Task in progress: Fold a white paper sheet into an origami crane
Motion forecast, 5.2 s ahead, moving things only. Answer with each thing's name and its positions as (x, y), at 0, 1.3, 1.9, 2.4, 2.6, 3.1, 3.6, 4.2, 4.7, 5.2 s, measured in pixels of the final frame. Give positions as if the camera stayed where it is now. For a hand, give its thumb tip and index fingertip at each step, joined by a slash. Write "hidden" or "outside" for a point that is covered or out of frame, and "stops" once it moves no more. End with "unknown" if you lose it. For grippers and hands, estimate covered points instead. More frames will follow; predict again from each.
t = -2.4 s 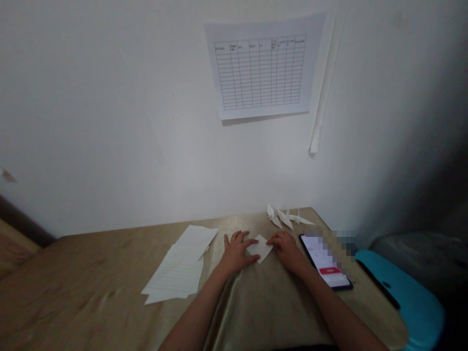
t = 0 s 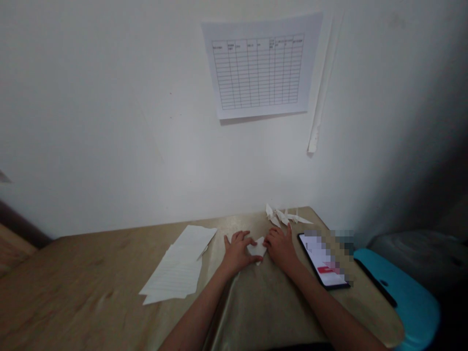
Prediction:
right hand: (266, 241)/(264, 244) (267, 241)/(264, 243) (270, 244)/(265, 243) (266, 250)/(266, 241) (270, 245)/(267, 241) (272, 240)/(266, 240) (271, 241)/(266, 240) (267, 252)/(266, 240) (263, 261)/(265, 240) (265, 250)/(264, 243)

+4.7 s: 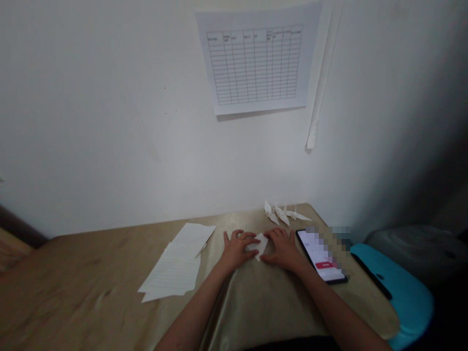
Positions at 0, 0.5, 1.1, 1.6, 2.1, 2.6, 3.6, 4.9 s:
right hand: (262, 257)/(264, 237) (264, 246)/(262, 239) (269, 243)/(266, 245) stops

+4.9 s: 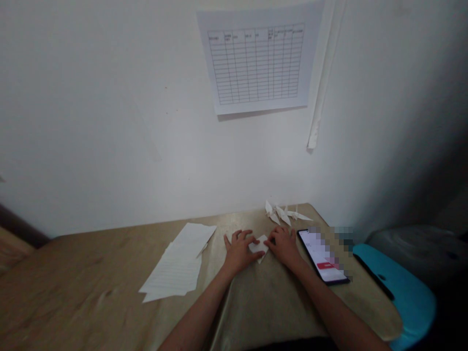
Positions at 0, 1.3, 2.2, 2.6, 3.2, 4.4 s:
left hand: (264, 255)/(259, 244) (267, 261)/(260, 247) (266, 260)/(263, 245) (265, 249)/(263, 247) (268, 262)/(263, 246) (264, 265)/(264, 247)

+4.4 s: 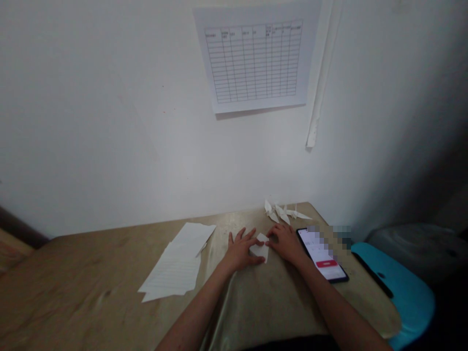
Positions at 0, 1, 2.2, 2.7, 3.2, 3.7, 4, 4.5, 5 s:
right hand: (268, 242)/(268, 237) (269, 241)/(268, 237) (267, 260)/(266, 237) (268, 244)/(266, 237) (272, 237)/(267, 237) (267, 243)/(263, 238) (267, 248)/(258, 242) (266, 248)/(260, 247) (261, 257)/(261, 249)

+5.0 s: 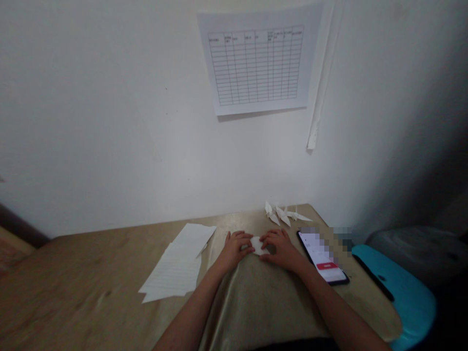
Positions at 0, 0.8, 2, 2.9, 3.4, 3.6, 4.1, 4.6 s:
left hand: (253, 250)/(253, 251) (253, 245)/(254, 245) stops
right hand: (261, 258)/(262, 251) (264, 249)/(258, 244) (265, 248)/(257, 243) (265, 247)/(258, 244) (265, 248)/(258, 244) (263, 248)/(258, 244) (263, 249)/(258, 243) (271, 255)/(258, 245)

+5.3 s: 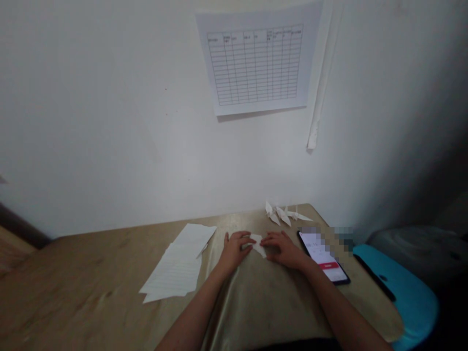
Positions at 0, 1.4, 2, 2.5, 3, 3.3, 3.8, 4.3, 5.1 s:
left hand: (250, 247)/(255, 243) (257, 255)/(254, 243) (260, 261)/(254, 243) (257, 258)/(254, 243) (249, 241)/(252, 240) (249, 241)/(252, 239) (254, 251)/(252, 238) (258, 261)/(252, 237) (256, 252)/(255, 240)
right hand: (269, 257)/(260, 246) (263, 245)/(260, 240) (263, 253)/(259, 240) (262, 258)/(260, 239) (266, 240)/(262, 238) (266, 238)/(262, 238) (264, 247)/(263, 239) (263, 255)/(262, 239) (267, 246)/(262, 240)

